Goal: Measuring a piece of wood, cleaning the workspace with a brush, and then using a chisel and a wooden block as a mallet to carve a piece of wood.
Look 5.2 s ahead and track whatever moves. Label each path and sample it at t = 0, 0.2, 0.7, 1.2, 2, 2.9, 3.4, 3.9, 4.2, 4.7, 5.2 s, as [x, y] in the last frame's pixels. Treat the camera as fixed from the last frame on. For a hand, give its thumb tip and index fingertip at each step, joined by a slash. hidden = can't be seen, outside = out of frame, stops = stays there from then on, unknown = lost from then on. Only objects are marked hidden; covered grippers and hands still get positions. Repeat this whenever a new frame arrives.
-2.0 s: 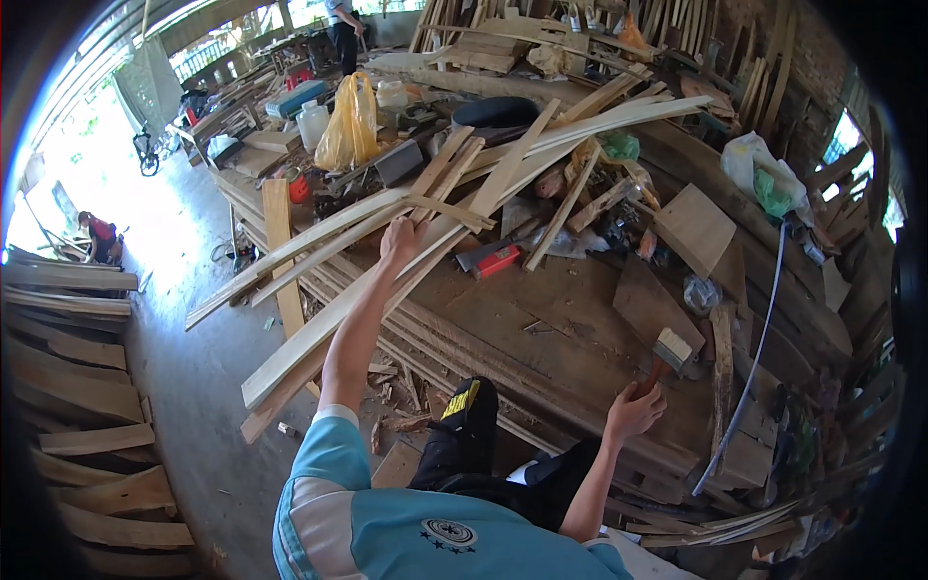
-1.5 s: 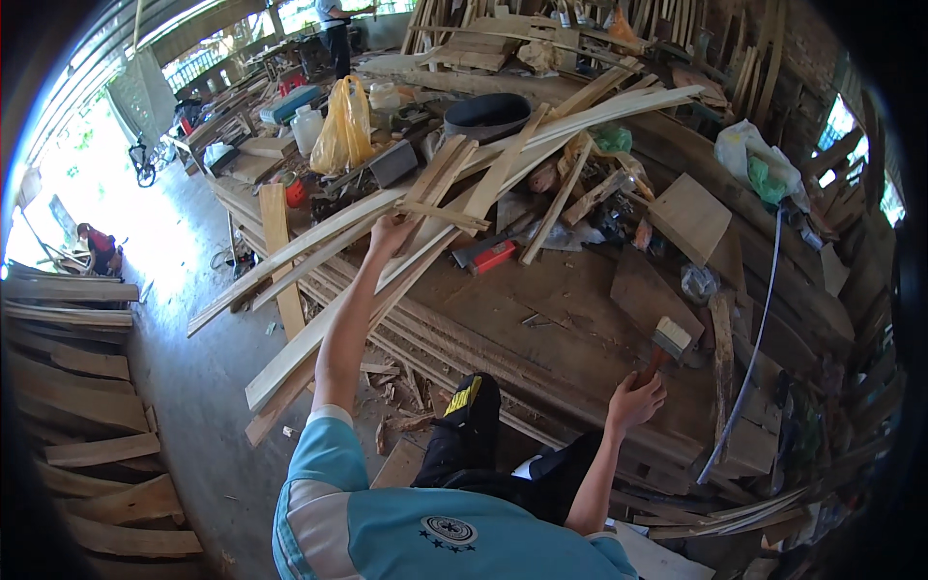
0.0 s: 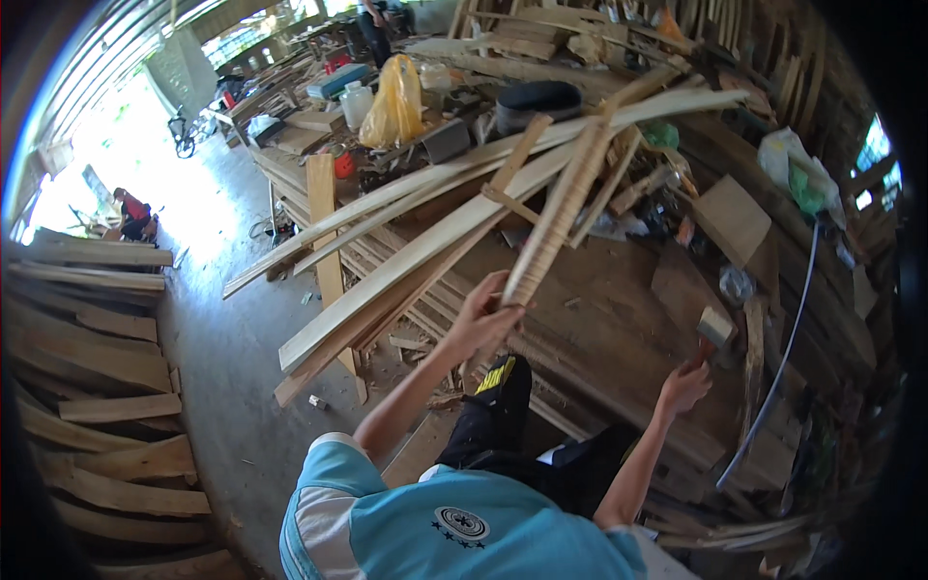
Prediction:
brown wooden slat with pointed end: [554, 220] [638, 304] [608, 351] [647, 356] [666, 363] [665, 363] [659, 357] [643, 352] stops
rough wooden mallet block: [754, 362] [754, 362] [754, 362] [754, 362] [754, 362] [750, 383] [666, 420] [645, 407] stops
chisel with wooden handle: [519, 229] [519, 229] [519, 229] [519, 229] [519, 229] [519, 229] [519, 229] [522, 237] [524, 241] [519, 213] [499, 206]
left hand: [519, 309]/[513, 273] [562, 367]/[570, 339] [527, 384]/[543, 357] [592, 356]/[608, 336] [628, 362]/[641, 348] [630, 363]/[643, 350] [633, 352]/[641, 339] [510, 235]/[508, 224] [534, 235]/[529, 232] [521, 201]/[515, 219] [457, 195]/[462, 179]
right hand: [689, 360]/[707, 360] [656, 352]/[670, 345] [656, 365]/[668, 365] [700, 362]/[715, 358] [737, 428]/[764, 410] [732, 414]/[744, 410] [627, 477]/[640, 469] [602, 456]/[627, 444] [602, 458]/[627, 447] [601, 456]/[617, 452] [600, 458]/[620, 451]

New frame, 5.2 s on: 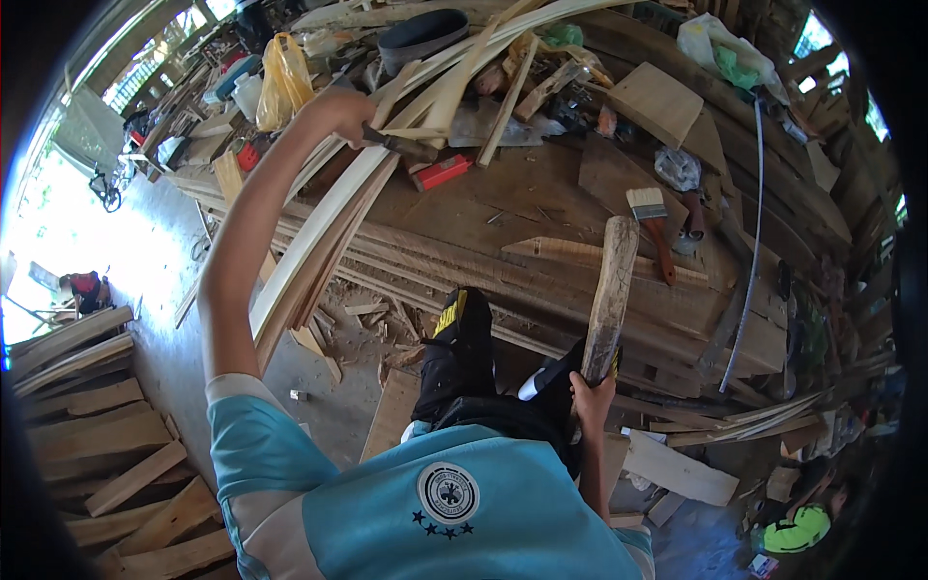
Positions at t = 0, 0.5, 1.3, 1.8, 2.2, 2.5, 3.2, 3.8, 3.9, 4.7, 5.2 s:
rough wooden mallet block: [606, 316] [608, 312] [605, 314] [606, 314] [605, 313] [606, 314] [606, 314] [658, 155] [635, 153] [601, 159] [621, 226]
chisel with wooden handle: [394, 144] [422, 173] [478, 175] [488, 185] [467, 188] [467, 192] [466, 192] [496, 173] [503, 173] [509, 178] [493, 178]
left hand: [350, 146]/[352, 129] [384, 246]/[373, 260] [494, 160]/[488, 173] [511, 175]/[505, 178] [483, 170]/[481, 179] [474, 172]/[470, 181] [471, 168]/[470, 179] [517, 164]/[508, 172] [525, 165]/[516, 175] [530, 171]/[525, 180] [510, 171]/[502, 187]
right hand: [576, 375]/[595, 364] [578, 375]/[599, 363] [576, 374]/[599, 361] [576, 375]/[598, 363] [575, 375]/[596, 363] [575, 374]/[596, 364] [578, 374]/[596, 363] [633, 254]/[675, 96] [623, 240]/[646, 96] [641, 243]/[609, 124] [621, 319]/[646, 233]

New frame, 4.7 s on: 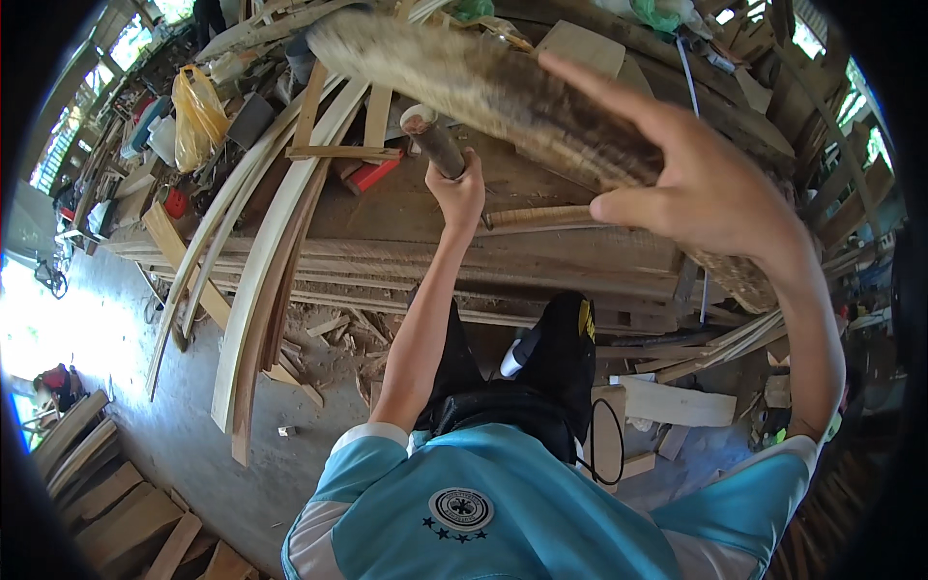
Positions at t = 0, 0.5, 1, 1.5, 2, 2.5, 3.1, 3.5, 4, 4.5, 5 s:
rough wooden mallet block: [558, 123] [581, 187] [556, 269] [556, 267] [634, 59] [606, 42] [575, 109] [576, 267] [557, 279] stops
chisel with wooden handle: [450, 159] [433, 163] [396, 177] [430, 148] [445, 140] [448, 139] [454, 140] [408, 174] [461, 137] [491, 125] [527, 135]
left hand: [468, 148]/[465, 158] [448, 152]/[443, 170] [407, 154]/[402, 167] [441, 130]/[430, 140] [458, 132]/[447, 142] [461, 134]/[454, 143] [475, 133]/[470, 139] [428, 152]/[425, 168] [475, 126]/[467, 129] [516, 123]/[505, 119] [555, 135]/[541, 127]
right hand: [614, 203]/[560, 86] [599, 280]/[605, 188] [549, 326]/[574, 293] [554, 324]/[572, 276] [574, 50]/outside [569, 83]/outside [594, 160]/[555, 54] [572, 323]/[601, 258] [548, 336]/[581, 290] stops

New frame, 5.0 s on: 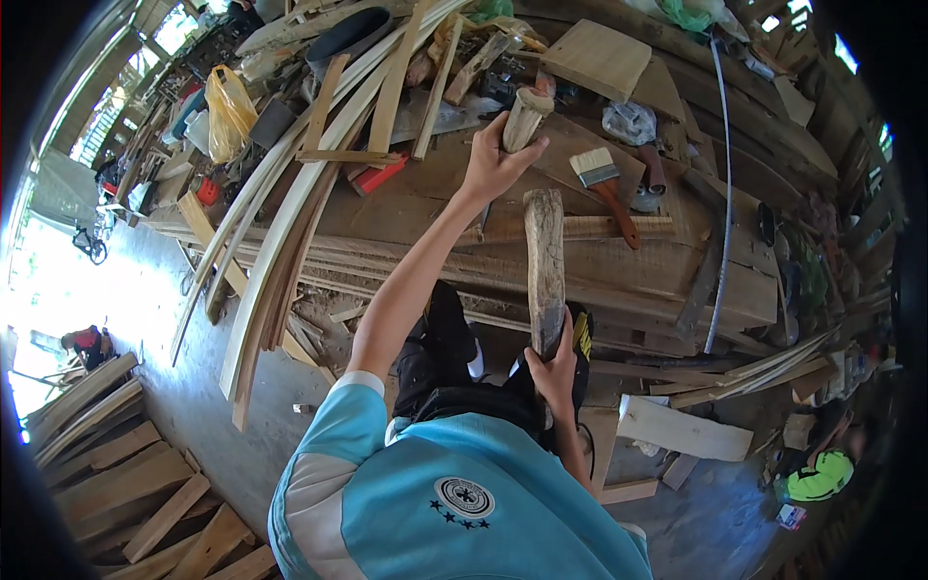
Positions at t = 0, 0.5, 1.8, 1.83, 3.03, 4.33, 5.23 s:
rough wooden mallet block: [547, 290] [552, 288] [696, 233] [646, 227] [579, 328] [580, 313] [579, 312]
chisel with wooden handle: [513, 142] [513, 139] [536, 163] [536, 165] [437, 218] [489, 121] [486, 123]
left hand: [542, 142]/[530, 134] [539, 144]/[533, 132] [554, 171]/[547, 162] [547, 169]/[540, 161] [458, 215]/[450, 205] [518, 118]/[504, 120] [513, 121]/[500, 121]
right hand: [533, 347]/[571, 307] [540, 352]/[575, 302] [635, 328]/[733, 273] [616, 337]/[697, 270] [555, 395]/[577, 364] [557, 378]/[578, 351] [557, 379]/[577, 350]

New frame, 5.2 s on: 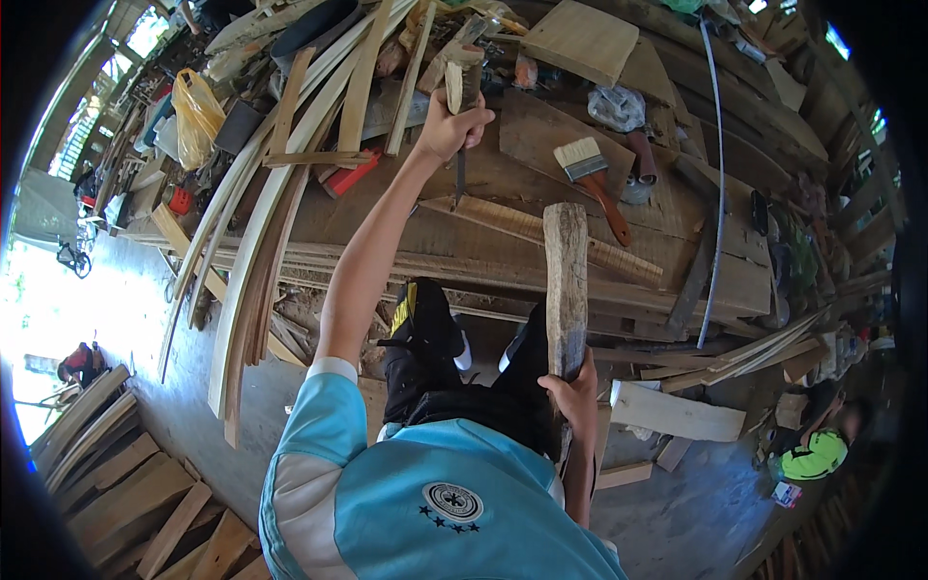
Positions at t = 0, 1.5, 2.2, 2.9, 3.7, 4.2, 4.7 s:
rough wooden mallet block: [567, 309] [569, 306] [567, 309] [601, 301] [727, 254] [631, 256] [622, 311]
chisel with wooden handle: [461, 116] [490, 124] [376, 171] [538, 135] [543, 167] [523, 168] [448, 153]
left hand: [491, 113]/[477, 114] [522, 136]/[511, 128] [387, 163]/[382, 166] [552, 148]/[546, 127] [557, 180]/[552, 160] [541, 183]/[532, 167] [478, 159]/[473, 144]
right hand: [546, 379]/[566, 348] [549, 375]/[568, 347] [549, 374]/[567, 343] [587, 365]/[604, 324] [648, 344]/[670, 298] [599, 363]/[634, 310] [591, 391]/[614, 349]

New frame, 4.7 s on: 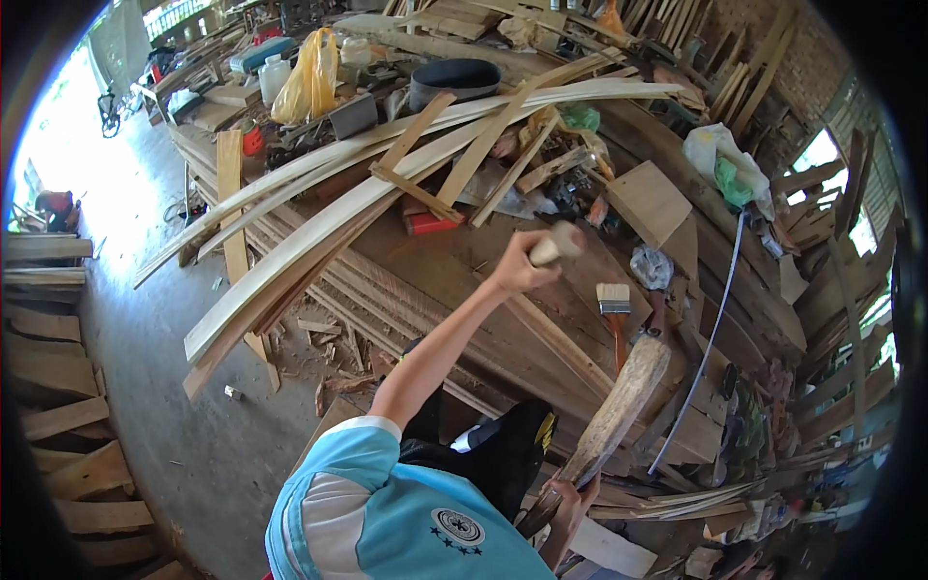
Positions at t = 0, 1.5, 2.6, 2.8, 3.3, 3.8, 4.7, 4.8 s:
rough wooden mallet block: [606, 428] [541, 427] [523, 212] [524, 186] [556, 205] [578, 273] [564, 376] [563, 372]
chisel with wooden handle: [539, 255] [491, 210] [478, 226] [478, 225] [480, 231] [473, 232] [460, 241] [460, 236]
left hand: [560, 272]/[561, 258] [517, 205]/[506, 211] [497, 217]/[490, 230] [499, 219]/[491, 234] [500, 224]/[488, 234] [499, 225]/[487, 238] [466, 216]/[463, 230] [476, 214]/[469, 225]
right hand: [561, 483]/[587, 457] [518, 475]/[542, 448] [548, 247]/[510, 164] [547, 233]/[506, 146] [581, 272]/[549, 182] [578, 330]/[597, 252] [543, 415]/[584, 376] [543, 412]/[582, 374]

